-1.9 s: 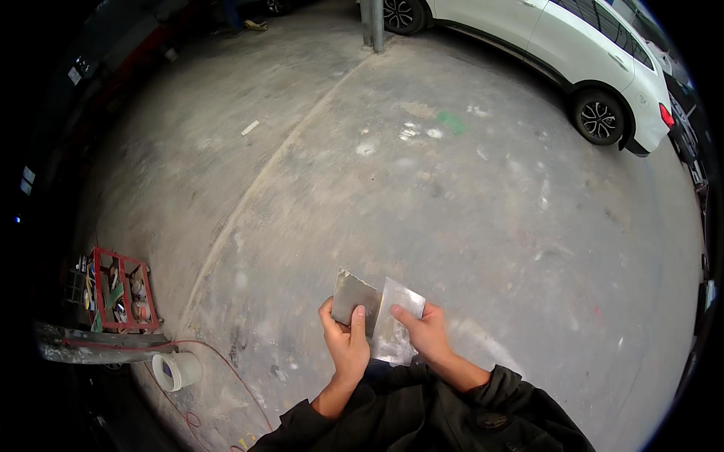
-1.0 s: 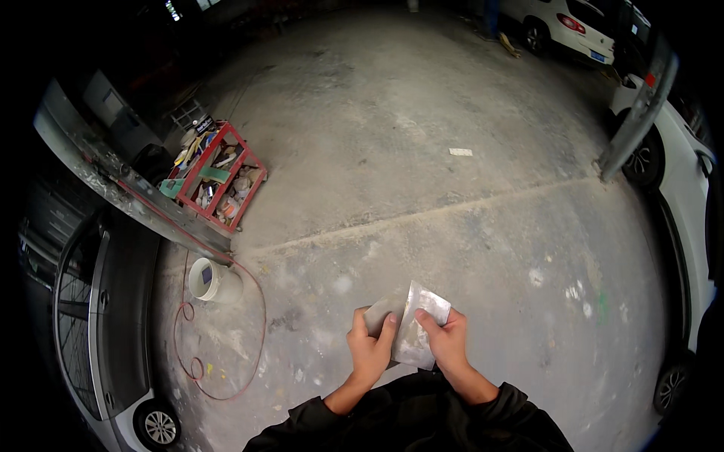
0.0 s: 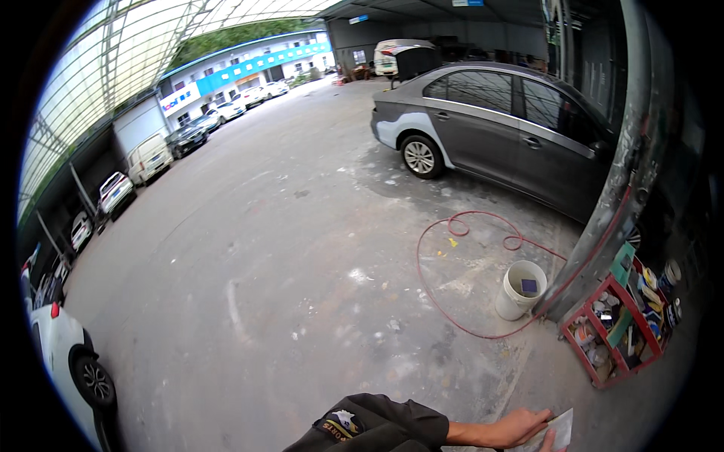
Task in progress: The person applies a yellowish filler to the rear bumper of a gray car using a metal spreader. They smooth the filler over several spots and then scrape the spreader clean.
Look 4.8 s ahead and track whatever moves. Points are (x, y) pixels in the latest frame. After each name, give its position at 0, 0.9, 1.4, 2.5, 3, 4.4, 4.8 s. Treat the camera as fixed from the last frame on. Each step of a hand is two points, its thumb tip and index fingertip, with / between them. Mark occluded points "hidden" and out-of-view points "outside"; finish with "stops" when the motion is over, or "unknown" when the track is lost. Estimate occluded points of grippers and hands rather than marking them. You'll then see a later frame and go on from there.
metal spreader with dark face: (532, 441) outside outside outside outside outside outside
silver metal spreader: (558, 434) outside outside (602, 437) (598, 443) (618, 449) outside
left hand: (543, 426)/(547, 418) outside outside outside outside outside/(582, 450) outside
right hand: (549, 428)/(556, 423) (542, 451)/(539, 448) outside (605, 430)/(600, 425) (597, 440)/(591, 436) (623, 436)/(614, 441) (612, 451)/(608, 447)

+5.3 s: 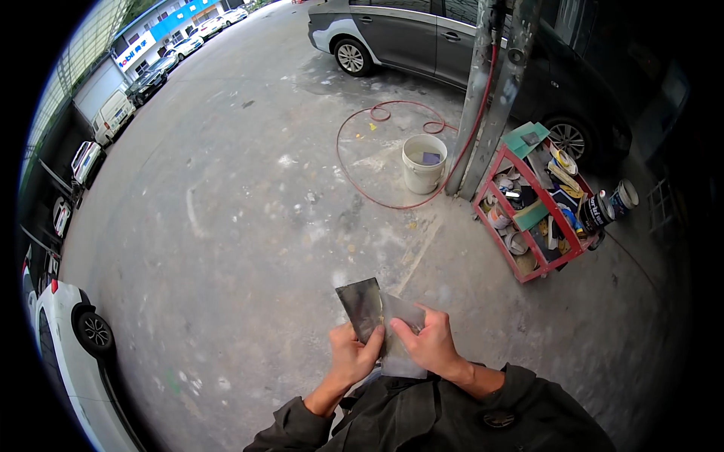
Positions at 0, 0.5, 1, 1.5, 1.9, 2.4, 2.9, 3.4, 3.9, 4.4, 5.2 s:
metal spreader with dark face: (362, 310) (364, 301) (359, 300) (354, 303) (352, 308) (366, 332) (371, 299) (366, 331) (369, 337) (369, 341) (371, 298)
silver metal spreader: (404, 336) (395, 320) (405, 321) (393, 319) (390, 320) (386, 320) (413, 296) (394, 315) (395, 304) (400, 304) (406, 289)
left hand: (381, 327)/(379, 326) (365, 323)/(372, 327) (373, 299)/(372, 297) (366, 305)/(365, 305) (367, 313)/(364, 310) (374, 323)/(368, 324) (377, 297)/(375, 294) (372, 312)/(369, 303) (377, 315)/(369, 308) (379, 314)/(370, 304) (383, 305)/(387, 303)
right hand: (395, 321)/(400, 315) (391, 311)/(395, 303) (398, 303)/(398, 298) (388, 307)/(394, 305) (388, 310)/(395, 309) (386, 318)/(393, 317) (404, 283)/(405, 278) (389, 303)/(397, 301) (389, 298)/(392, 291) (392, 295)/(398, 293) (399, 273)/(398, 266)

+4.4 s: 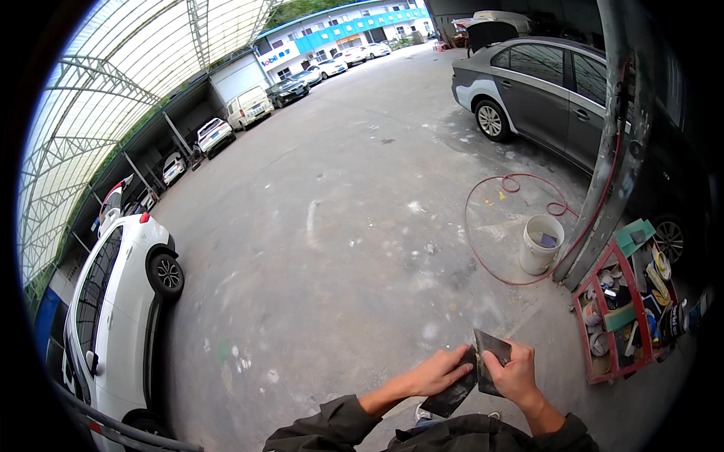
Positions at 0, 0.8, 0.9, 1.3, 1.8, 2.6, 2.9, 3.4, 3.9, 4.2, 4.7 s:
metal spreader with dark face: (454, 386) (471, 351) (473, 342) (446, 337) (457, 357) (471, 355) (466, 356) (464, 352) (488, 327) (481, 332) (470, 347)
silver metal spreader: (493, 363) (502, 352) (504, 346) (485, 365) (475, 372) (511, 351) (504, 353) (470, 383) (481, 367) (494, 363) (495, 364)
left hand: (472, 366)/(468, 357) (479, 360)/(481, 360) (477, 354)/(477, 352) (466, 354)/(463, 350) (460, 374)/(460, 373) (470, 375)/(475, 346) (457, 388)/(469, 348) (447, 387)/(461, 353) (446, 363)/(465, 339) (453, 339)/(463, 334) (467, 375)/(475, 367)
right hand: (490, 353)/(496, 353) (503, 337)/(503, 331) (506, 330)/(507, 322) (483, 351)/(486, 353) (475, 364)/(481, 364) (507, 335)/(509, 325) (499, 335)/(501, 331) (467, 371)/(472, 363) (475, 355)/(479, 348) (493, 343)/(491, 337) (494, 347)/(499, 343)

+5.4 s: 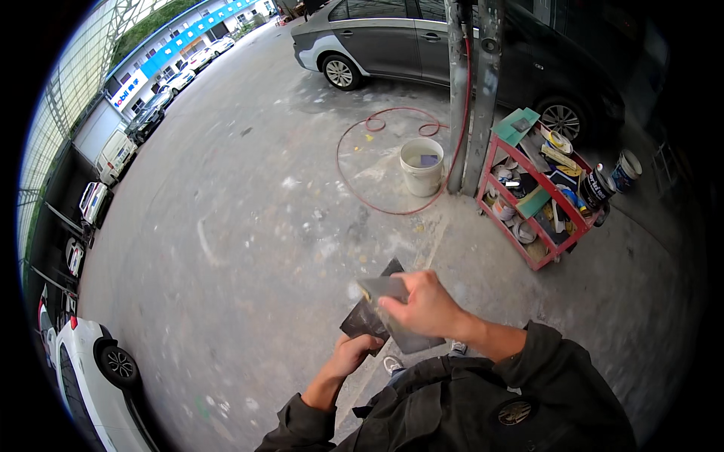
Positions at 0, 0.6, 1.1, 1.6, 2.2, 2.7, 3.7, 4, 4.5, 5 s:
metal spreader with dark face: (369, 313) (338, 295) (348, 312) (366, 315) (372, 298) (369, 304) (347, 299) (337, 295) (365, 308) (357, 301)
silver metal spreader: (402, 313) (394, 300) (387, 316) (380, 304) (400, 285) (386, 300) (393, 276) (383, 295) (384, 305) (376, 315)
left hand: (371, 344)/(382, 326) (368, 302)/(360, 287) (375, 325)/(373, 315) (377, 323)/(375, 321) (380, 326)/(367, 275) (376, 325)/(368, 278) (335, 308)/(356, 288) (365, 296)/(347, 276) (373, 309)/(377, 309) (327, 294)/(372, 269)
right hand: (383, 309)/(385, 301) (383, 281)/(386, 265) (379, 306)/(387, 300) (378, 301)/(378, 291) (388, 270)/(387, 264) (370, 289)/(372, 281) (379, 270)/(379, 258) (372, 277)/(374, 262) (371, 295)/(374, 288) (365, 303)/(360, 297)

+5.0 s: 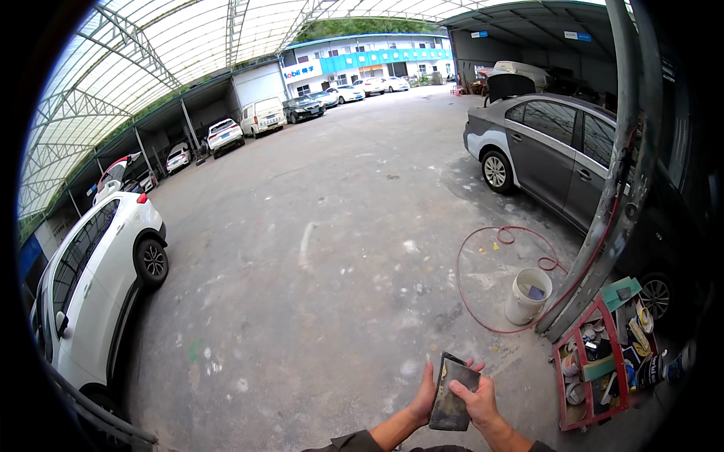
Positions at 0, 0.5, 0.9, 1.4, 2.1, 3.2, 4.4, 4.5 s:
metal spreader with dark face: (448, 379) (442, 392) (451, 387) (450, 398) (455, 401) (451, 396) (439, 402) (439, 403)
silver metal spreader: (455, 397) (475, 393) (476, 396) (467, 413) (494, 404) (472, 441) stops
left hand: (432, 361)/(472, 361) (433, 369)/(441, 368) (440, 376)/(441, 372) (452, 401)/(452, 391) (449, 379)/(448, 384) (454, 371)/(447, 373) (438, 377)/(436, 382) (436, 378)/(434, 383)
right hand: (454, 383)/(451, 377) (477, 380)/(470, 378) (482, 381)/(482, 374) (468, 397)/(468, 394) (492, 384)/(496, 382) (450, 430)/(429, 438) (459, 425)/(445, 433) (456, 427)/(440, 435)

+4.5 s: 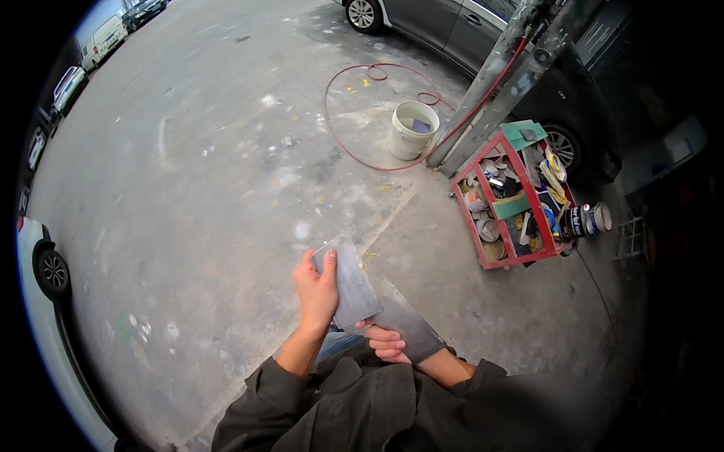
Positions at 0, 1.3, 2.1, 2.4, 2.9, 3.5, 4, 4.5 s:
metal spreader with dark face: (347, 282) (341, 265) (361, 294) (355, 282) (348, 292) (367, 294) (328, 266) (354, 278)
silver metal spreader: (405, 322) (396, 292) (406, 255) (390, 283) (396, 266) (387, 256) (332, 267) (344, 277)
left hand: (331, 251)/(331, 257) (324, 251)/(317, 251) (352, 273)/(351, 274) (326, 252)/(338, 261) (327, 258)/(327, 276) (352, 265)/(353, 273) (307, 266)/(330, 261) (275, 269)/(300, 260)
right hand: (381, 308)/(367, 326) (393, 278)/(393, 275) (416, 238)/(411, 238) (397, 263)/(392, 278) (394, 281)/(392, 272) (377, 252)/(375, 260) (321, 301)/(345, 254) (360, 306)/(331, 276)

